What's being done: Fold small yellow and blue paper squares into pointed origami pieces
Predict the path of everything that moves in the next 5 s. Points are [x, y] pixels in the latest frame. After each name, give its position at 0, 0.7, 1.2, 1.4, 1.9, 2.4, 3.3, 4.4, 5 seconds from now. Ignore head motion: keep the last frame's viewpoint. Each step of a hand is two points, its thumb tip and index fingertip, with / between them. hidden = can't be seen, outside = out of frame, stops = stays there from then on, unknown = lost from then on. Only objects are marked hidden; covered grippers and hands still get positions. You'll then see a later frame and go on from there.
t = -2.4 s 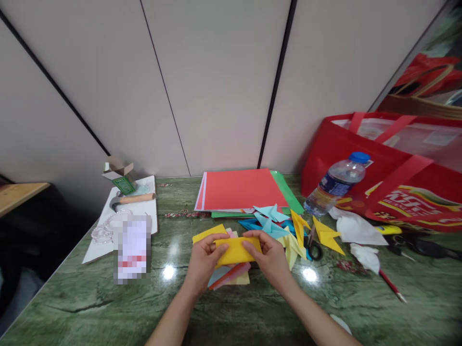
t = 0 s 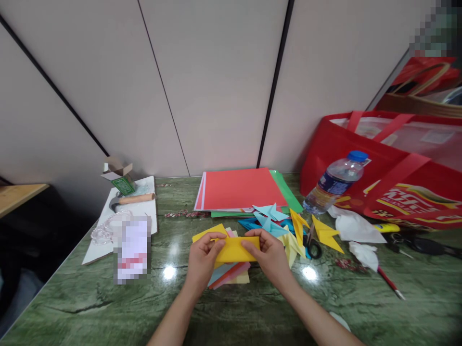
yellow paper square: [237, 250] [236, 250] [236, 250] [236, 252] [237, 257] [237, 272] [235, 246] stops
left hand: [227, 241]/[225, 238] [227, 241]/[224, 237] [226, 242]/[225, 238] [224, 243]/[227, 242] [228, 246]/[231, 247] [229, 253]/[233, 258] [242, 257]/[238, 258] [240, 257]/[229, 261] [242, 262]/[231, 258]
right hand: [242, 242]/[246, 239] [244, 239]/[246, 238] [243, 240]/[243, 238] [242, 242]/[242, 244] [239, 247]/[239, 251] [238, 261]/[234, 264] [242, 249]/[237, 239] [243, 258]/[237, 237] [243, 260]/[236, 238]

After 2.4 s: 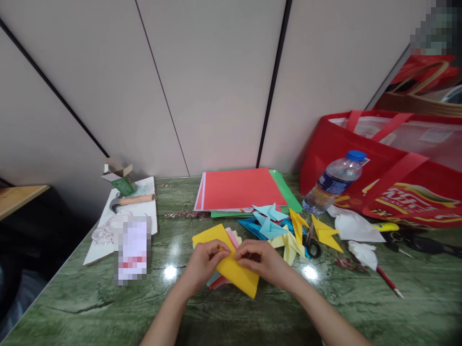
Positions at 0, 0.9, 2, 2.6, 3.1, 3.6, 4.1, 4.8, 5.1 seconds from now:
yellow paper square: [237, 272] [235, 246] [234, 245] [233, 245] [229, 257] [229, 257] [230, 253] [231, 247] [232, 241]
left hand: [229, 252]/[232, 257] [242, 257]/[237, 258] [240, 257]/[229, 260] [241, 262]/[230, 257] [223, 240]/[218, 248] [224, 240]/[220, 249] [229, 242]/[228, 253] [233, 246]/[233, 259] [236, 248]/[241, 260]
right hand: [238, 261]/[234, 263] [242, 249]/[236, 239] [243, 257]/[237, 237] [242, 260]/[236, 238] [239, 270]/[230, 249] [239, 268]/[230, 248] [239, 265]/[232, 244] [241, 260]/[234, 240] [241, 255]/[237, 235]

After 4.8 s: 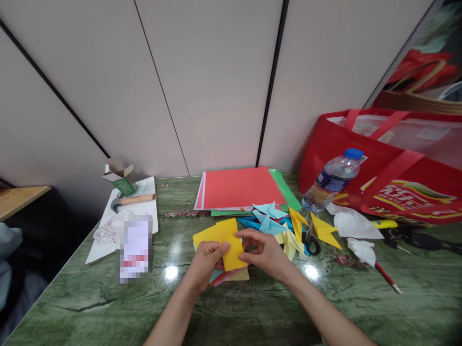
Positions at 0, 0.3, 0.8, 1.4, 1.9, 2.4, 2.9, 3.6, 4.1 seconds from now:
yellow paper square: [231, 245] [232, 239] [231, 238] [238, 255] [234, 250] [236, 254] [234, 249] [240, 250] [240, 255]
left hand: [233, 244]/[232, 257] [236, 246]/[240, 257] [231, 239]/[235, 252] [236, 253]/[243, 258] [227, 247]/[231, 254] [227, 250]/[234, 254] [221, 246]/[228, 250] [229, 248]/[231, 234] [230, 279]/[236, 246]
right hand: [241, 258]/[234, 237] [241, 253]/[237, 233] [240, 246]/[238, 234] [240, 249]/[236, 250] [250, 239]/[247, 243] [248, 235]/[246, 232] [245, 238]/[244, 244] [247, 236]/[245, 235] [246, 235]/[248, 241]

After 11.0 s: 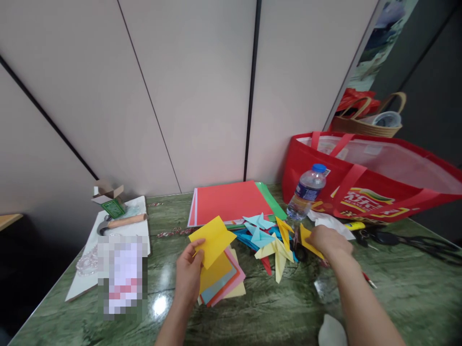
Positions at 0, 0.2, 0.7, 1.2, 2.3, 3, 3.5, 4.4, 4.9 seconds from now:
yellow paper square: [212, 240] [214, 241] [220, 244] [220, 244] [226, 246] [228, 251] stops
pointed yellow origami piece: [309, 240] [301, 220] [277, 226] stops
left hand: [206, 249]/[205, 241] [208, 251]/[206, 240] [213, 253]/[210, 237] [214, 253]/[211, 238] [221, 251]/[218, 238] [219, 251]/[219, 243] [220, 252]/[218, 245] [221, 253]/[218, 251] [222, 255]/[220, 252]
right hand: [309, 237]/[314, 236] [298, 221]/[301, 223] [243, 232]/[244, 221] [219, 258]/[216, 255] [224, 255]/[226, 242] [226, 253]/[231, 244] [226, 256]/[228, 250] stops

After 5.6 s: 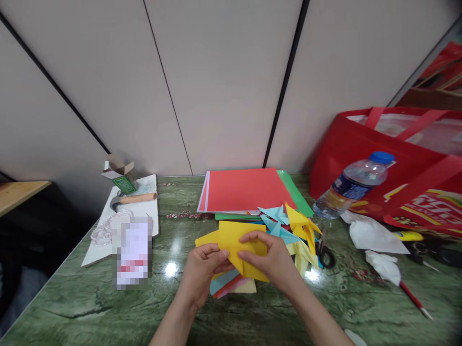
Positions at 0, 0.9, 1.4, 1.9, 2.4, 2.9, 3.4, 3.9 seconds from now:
left hand: [233, 253]/[229, 252] [231, 252]/[230, 253] [233, 251]/[229, 252] [229, 248]/[227, 250] [237, 252]/[239, 262] [240, 254]/[241, 268] [245, 257]/[244, 269] [246, 259]/[242, 270]

